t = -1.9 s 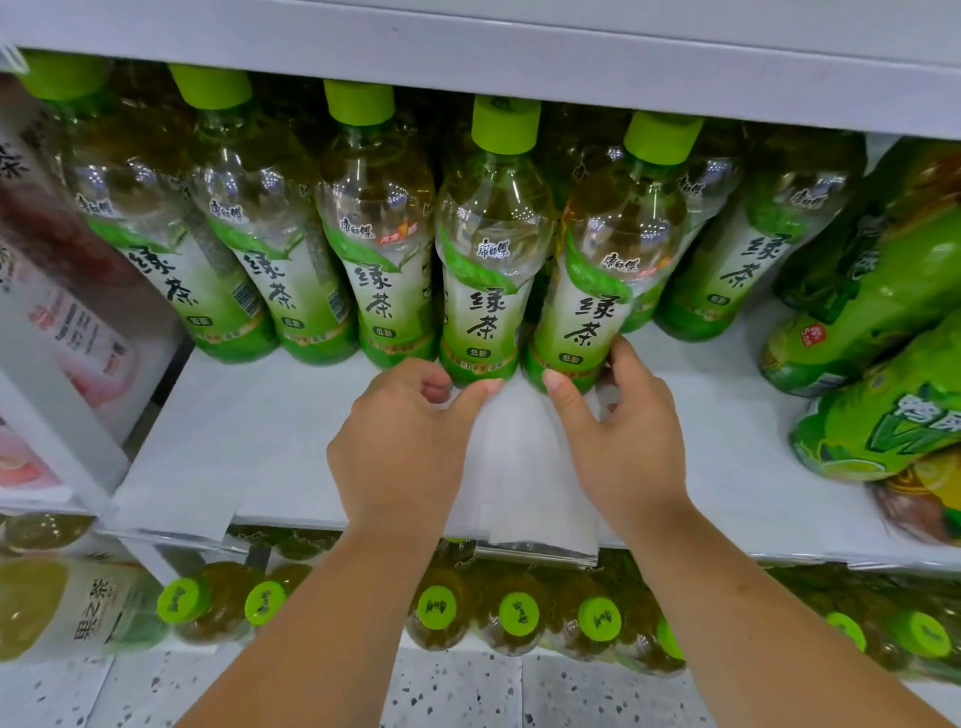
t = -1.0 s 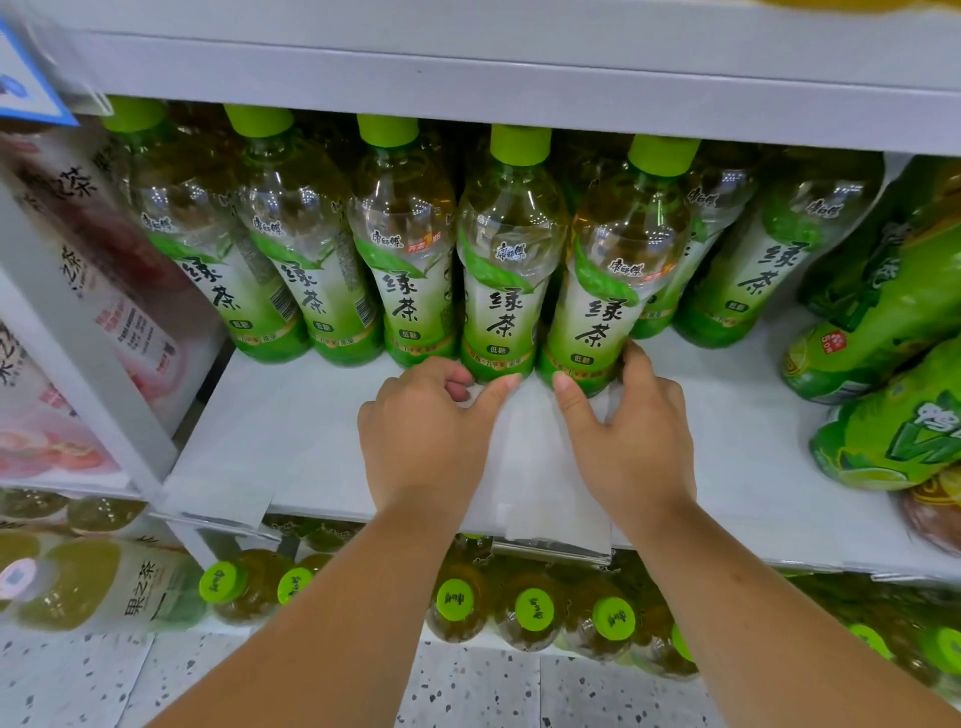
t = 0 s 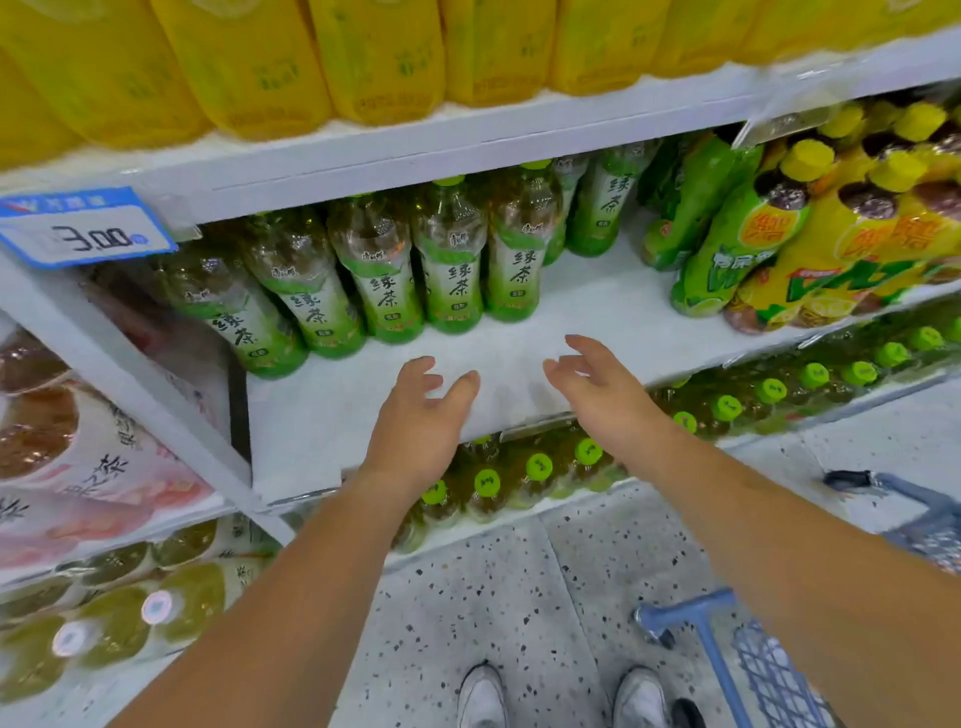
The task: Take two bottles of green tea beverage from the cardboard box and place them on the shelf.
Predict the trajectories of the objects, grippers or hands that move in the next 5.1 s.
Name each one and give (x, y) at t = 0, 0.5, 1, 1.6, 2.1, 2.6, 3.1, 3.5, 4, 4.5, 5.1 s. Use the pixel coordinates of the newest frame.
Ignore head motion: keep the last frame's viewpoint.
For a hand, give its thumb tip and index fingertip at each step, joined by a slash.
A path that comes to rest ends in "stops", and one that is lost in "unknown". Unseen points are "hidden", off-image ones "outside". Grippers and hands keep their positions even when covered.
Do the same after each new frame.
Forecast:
left hand: (470, 370)/(439, 357) (621, 562)/(570, 512) outside unknown
right hand: (550, 361)/(564, 339) (735, 601)/(730, 553) outside unknown

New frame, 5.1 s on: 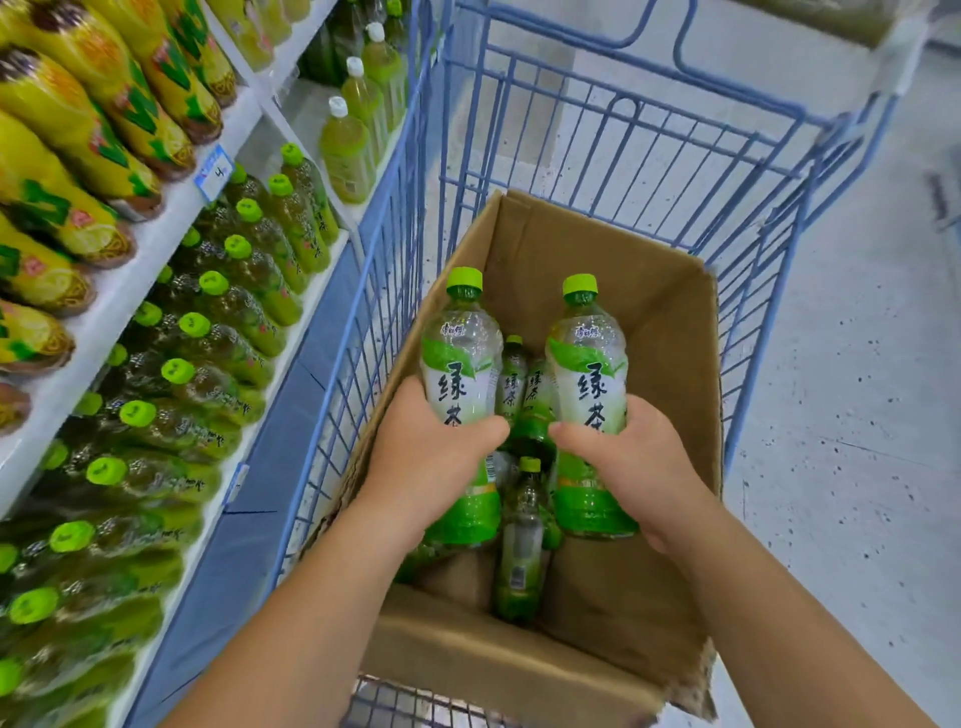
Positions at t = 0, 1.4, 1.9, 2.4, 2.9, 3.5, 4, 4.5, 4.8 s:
green tea bottle: (461, 408) outside outside outside outside outside outside outside outside
green tea bottle: (589, 408) outside outside outside outside outside outside outside outside
left hand: (498, 434)/(480, 409) outside outside outside outside outside outside outside outside
right hand: (548, 432)/(566, 425) outside outside outside outside outside outside outside outside

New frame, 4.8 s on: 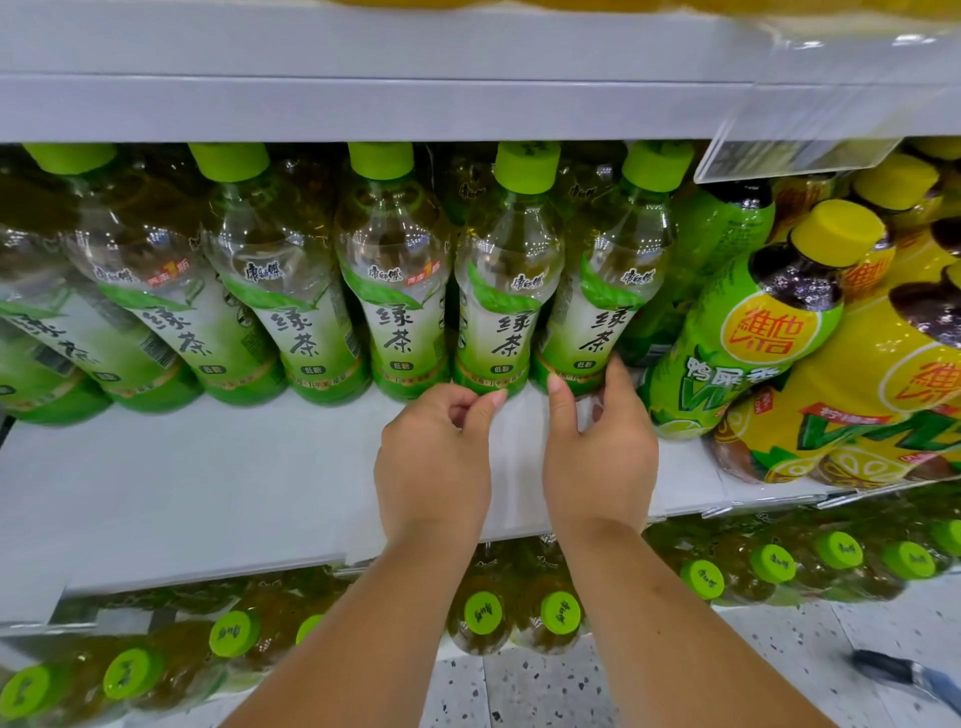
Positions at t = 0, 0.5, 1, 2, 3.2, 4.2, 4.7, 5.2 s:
green tea bottle: (508, 278) (508, 274) (499, 301) stops
green tea bottle: (608, 276) (605, 275) (593, 301) stops
left hand: (496, 380)/(486, 407) (494, 378)/(490, 408) (488, 419)/(462, 380) unknown
right hand: (559, 373)/(600, 350) (563, 377)/(612, 343) (583, 387)/(594, 363) outside unknown

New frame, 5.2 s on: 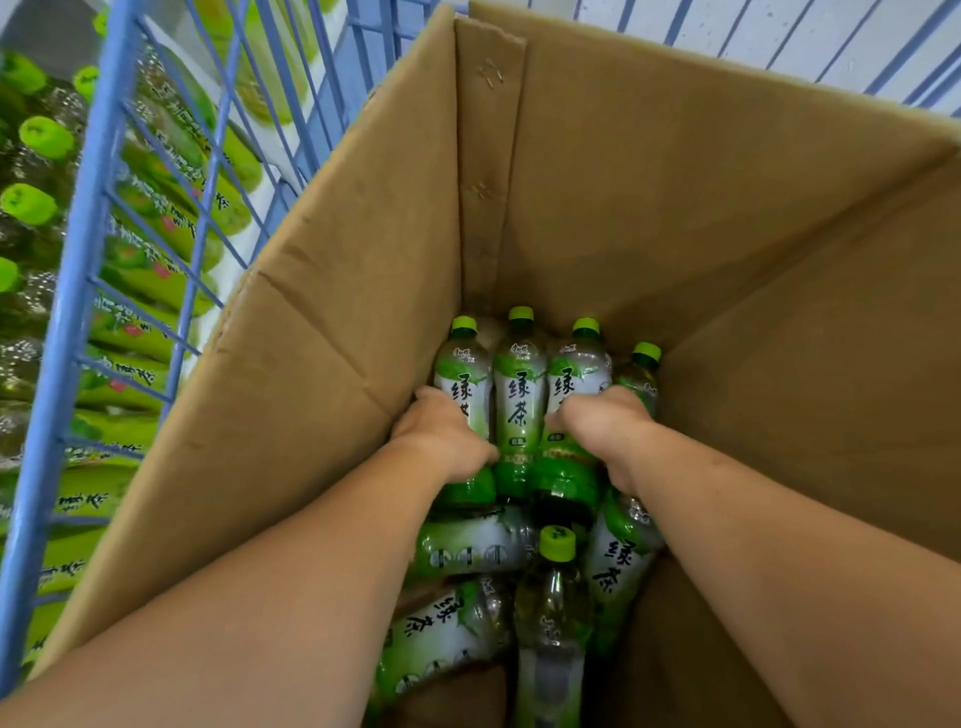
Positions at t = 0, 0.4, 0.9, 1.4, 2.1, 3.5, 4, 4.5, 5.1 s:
green tea bottle: (463, 408) (461, 453) (436, 534) hidden hidden hidden hidden hidden hidden
green tea bottle: (574, 417) (566, 426) (586, 478) hidden hidden hidden hidden hidden hidden
left hand: (503, 454)/(439, 415) (497, 489)/(445, 454) (495, 575)/(463, 546) unknown
right hand: (547, 418)/(569, 411) (535, 424)/(563, 415) (567, 458)/(552, 456) outside unknown

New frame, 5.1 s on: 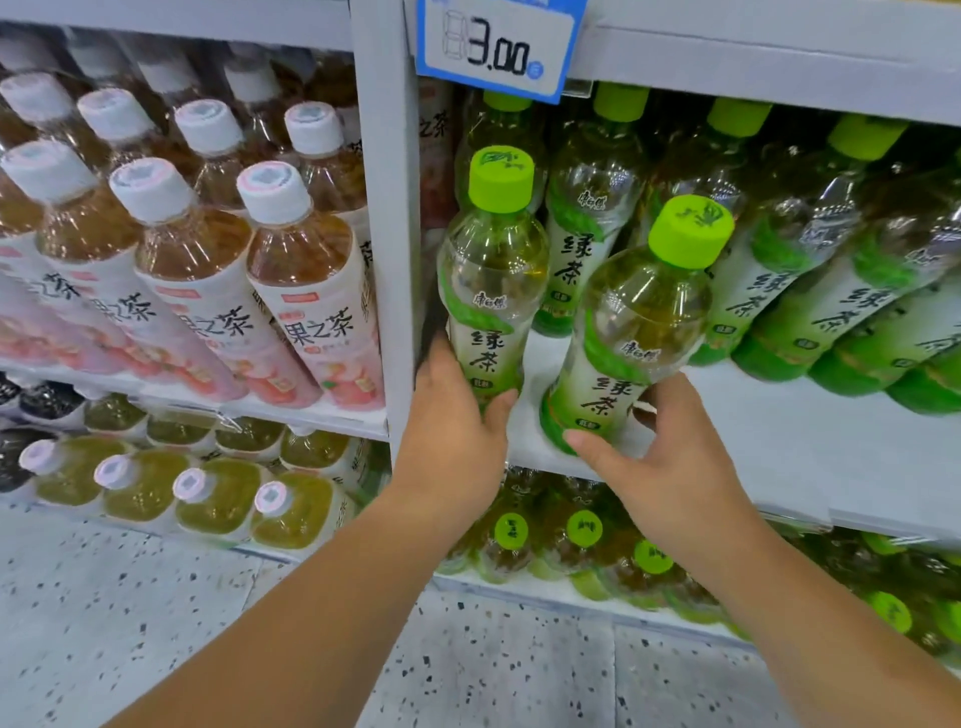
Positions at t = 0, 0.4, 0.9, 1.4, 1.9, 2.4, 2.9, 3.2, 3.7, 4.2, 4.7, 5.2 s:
green tea bottle: (491, 288) (483, 260) (484, 251) (481, 247) (477, 262) stops
green tea bottle: (631, 333) (594, 279) (588, 266) (583, 266) (584, 271) stops
left hand: (512, 386)/(458, 320) (495, 362)/(437, 321) (495, 350)/(437, 313) (498, 352)/(440, 314) (498, 374)/(456, 334) (456, 436)/(451, 418) outside unknown
right hand: (565, 430)/(605, 367) (542, 385)/(590, 332) (542, 371)/(575, 327) (539, 369)/(567, 326) (553, 371)/(580, 332) (614, 457)/(618, 433) outside unknown

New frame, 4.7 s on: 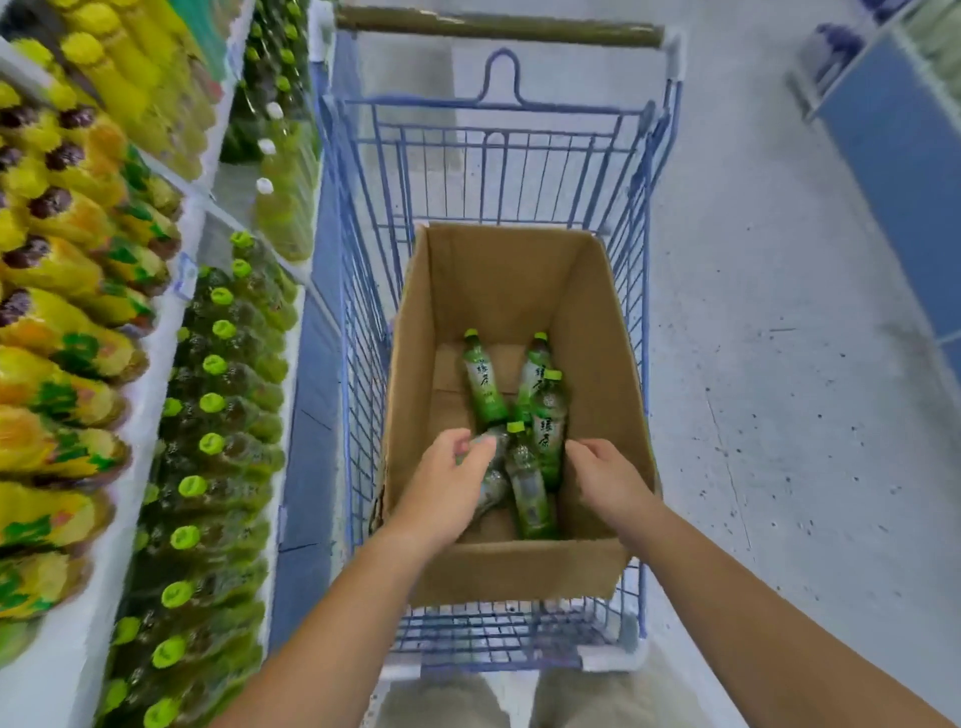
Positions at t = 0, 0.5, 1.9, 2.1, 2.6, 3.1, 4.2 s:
green tea bottle: (490, 489) (483, 481) (476, 458) (479, 435) (433, 411) (326, 496) hidden
green tea bottle: (548, 428) (546, 421) (527, 437) (525, 415) (532, 393) (491, 436) outside
left hand: (489, 428)/(474, 423) (497, 446)/(474, 440) (501, 453)/(480, 449) (506, 427)/(493, 431) (469, 421)/(463, 406) (374, 506)/(355, 482) unknown
right hand: (569, 433)/(566, 448) (537, 446)/(550, 450) (513, 440)/(519, 429) (511, 425)/(511, 411) (520, 399)/(505, 390) (462, 450)/(455, 442) outside

